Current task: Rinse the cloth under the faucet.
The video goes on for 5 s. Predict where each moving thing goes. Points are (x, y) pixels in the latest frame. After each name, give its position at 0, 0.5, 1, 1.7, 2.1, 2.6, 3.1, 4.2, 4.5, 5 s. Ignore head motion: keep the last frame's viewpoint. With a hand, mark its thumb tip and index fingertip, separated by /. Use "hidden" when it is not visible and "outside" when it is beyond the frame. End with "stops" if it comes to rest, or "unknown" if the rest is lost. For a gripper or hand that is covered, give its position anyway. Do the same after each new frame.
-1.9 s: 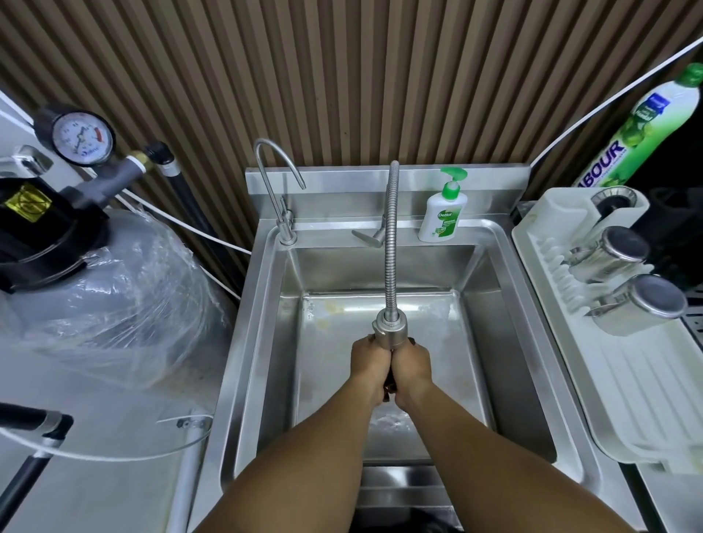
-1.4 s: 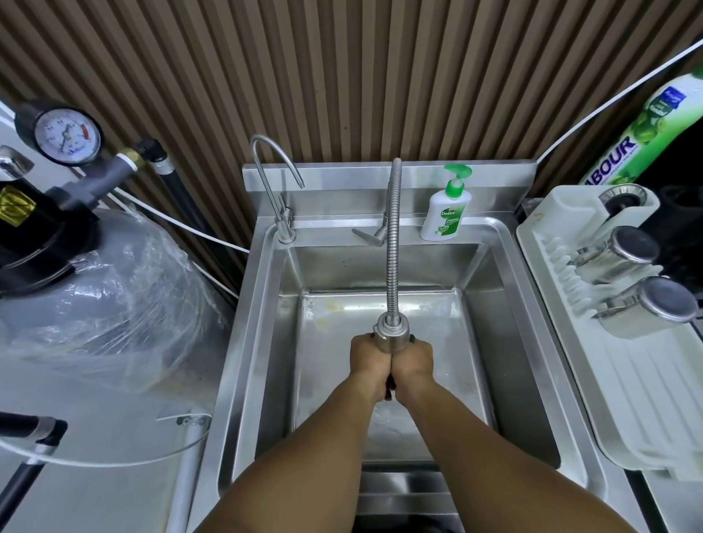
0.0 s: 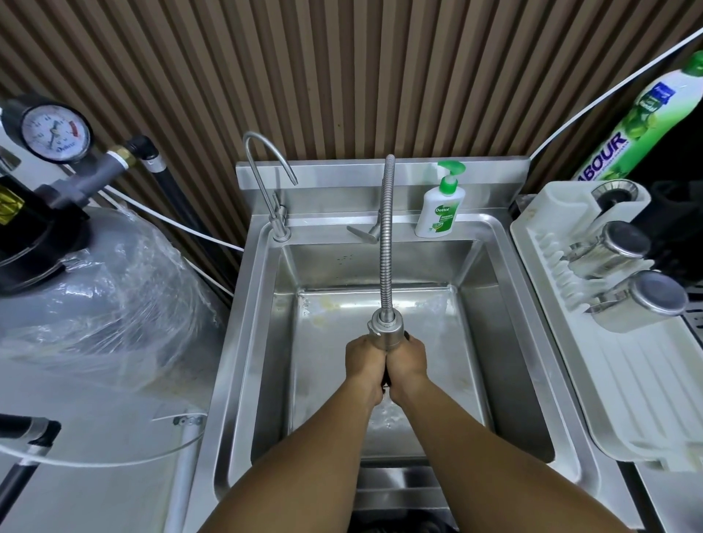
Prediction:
brown cloth: (387, 376) (386, 376) (384, 369) (392, 384) (392, 374) (383, 369) (385, 381) (399, 406) (418, 411) (399, 408)
left hand: (393, 340)/(387, 350) (389, 346)/(384, 351) (374, 339)/(380, 347) (403, 335)/(408, 351) (392, 336)/(401, 351) (391, 322)/(395, 327) (388, 344)/(383, 351) (370, 400)/(377, 390) (385, 408)/(409, 392) (386, 409)/(387, 403)
right hand: (379, 341)/(390, 351) (372, 340)/(385, 347) (387, 339)/(389, 338) (406, 330)/(389, 346) (391, 336)/(385, 351) (379, 323)/(372, 328) (375, 348)/(383, 353) (399, 394)/(403, 400) (428, 350)/(391, 404) (387, 453)/(401, 437)

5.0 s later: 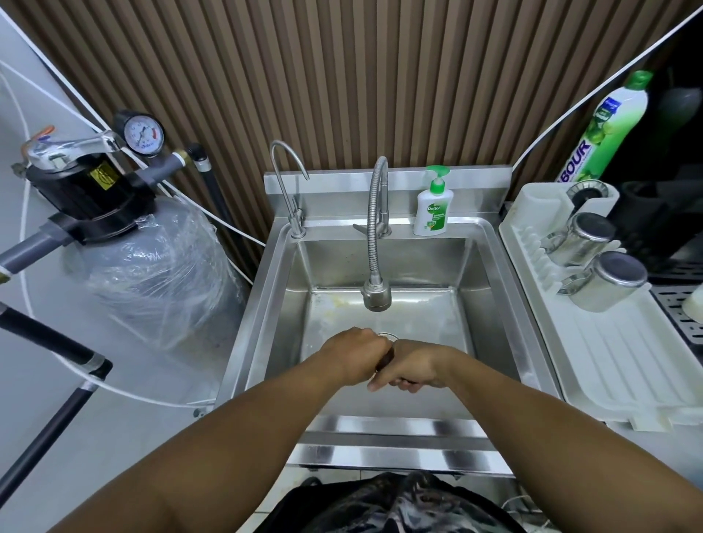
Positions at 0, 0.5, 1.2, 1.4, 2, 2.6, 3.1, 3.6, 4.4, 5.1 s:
brown cloth: (386, 359) (387, 370) (381, 324) (393, 318) (393, 329) (387, 333) (386, 329) (383, 356) (395, 359) (379, 360)
metal faucet lever: (361, 229) (361, 229) (361, 229) (361, 229) (361, 229) (361, 229) (374, 225) (381, 227) stops
left hand: (375, 362)/(377, 359) (379, 373)/(378, 373) (379, 332)/(372, 318) (375, 324)/(376, 316) (371, 329)/(383, 315) (353, 234)/(360, 231) (376, 229)/(378, 226) (363, 378)/(369, 316) (376, 356)/(381, 339) (372, 365)/(373, 360)
right hand: (372, 393)/(385, 380) (394, 369)/(392, 364) (383, 332)/(378, 324) (393, 309)/(381, 313) (375, 310)/(366, 324) (384, 322)/(368, 316) (378, 317)/(365, 313) (379, 345)/(371, 351) (398, 303)/(369, 360) (366, 390)/(382, 375)

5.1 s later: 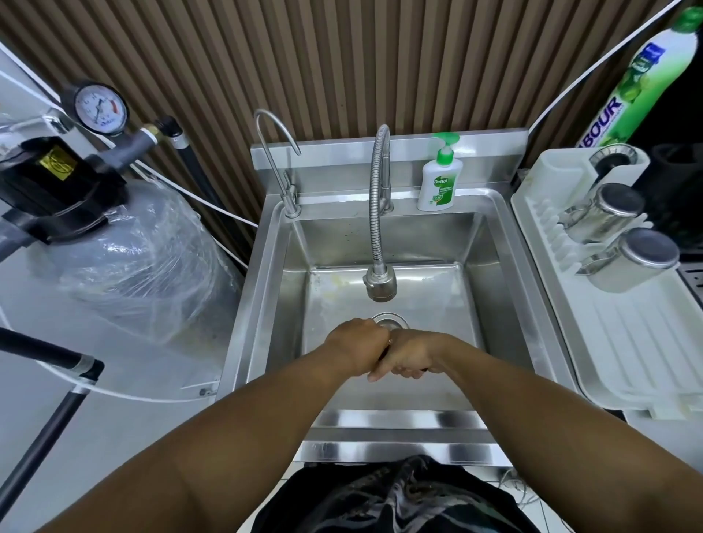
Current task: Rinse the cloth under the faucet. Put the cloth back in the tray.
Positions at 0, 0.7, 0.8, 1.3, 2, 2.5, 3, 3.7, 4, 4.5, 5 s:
brown cloth: (384, 352) (396, 346) (395, 346) (387, 351) (395, 333) (388, 347) (383, 344) (404, 341) (434, 327) (457, 305) (440, 285)
left hand: (377, 356)/(378, 350) (387, 352)/(385, 351) (383, 360)/(386, 355) (372, 353)/(376, 347) (384, 369)/(386, 357) (370, 372)/(378, 347) (362, 346)/(368, 340) (414, 365)/(404, 355) (450, 330)/(442, 330) (431, 277)/(453, 281) (427, 256)/(439, 260)
right hand: (372, 384)/(388, 368) (401, 342)/(400, 337) (399, 343)/(401, 337) (391, 358)/(389, 352) (414, 372)/(409, 355) (378, 380)/(389, 369) (387, 358)/(385, 350) (406, 366)/(403, 340) (441, 308)/(441, 324) (470, 292)/(454, 284) (456, 268)/(449, 238)

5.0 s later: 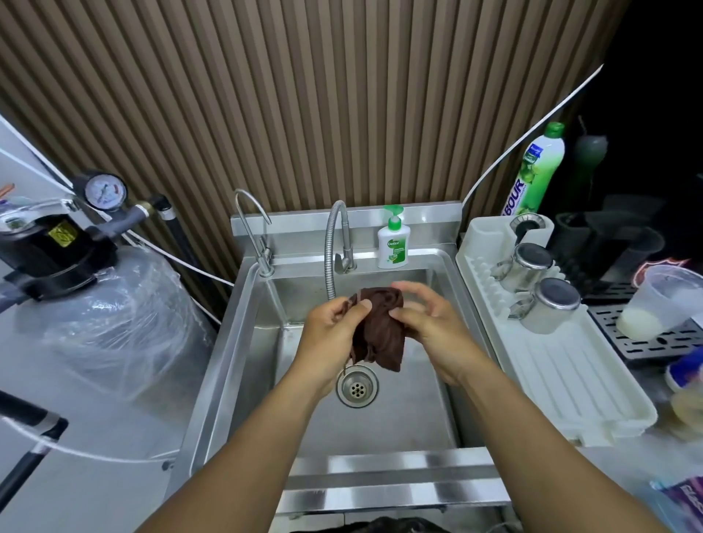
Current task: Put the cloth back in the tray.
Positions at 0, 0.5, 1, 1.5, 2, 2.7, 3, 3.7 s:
brown cloth: (379, 326) (375, 316) (394, 322) (380, 326) (379, 314) (404, 333) (483, 354) (564, 378)
left hand: (367, 303)/(376, 306) (349, 283)/(359, 284) (367, 297)/(381, 290) (356, 289)/(366, 278) (360, 289)/(367, 281) (381, 306)/(392, 297) (461, 332)/(468, 324) (541, 351)/(547, 348)
right hand: (392, 312)/(385, 288) (393, 300)/(392, 288) (432, 293)/(437, 274) (401, 309)/(407, 298) (400, 291)/(417, 268) (444, 301)/(435, 296) (524, 343)/(511, 319) (599, 364)/(575, 343)

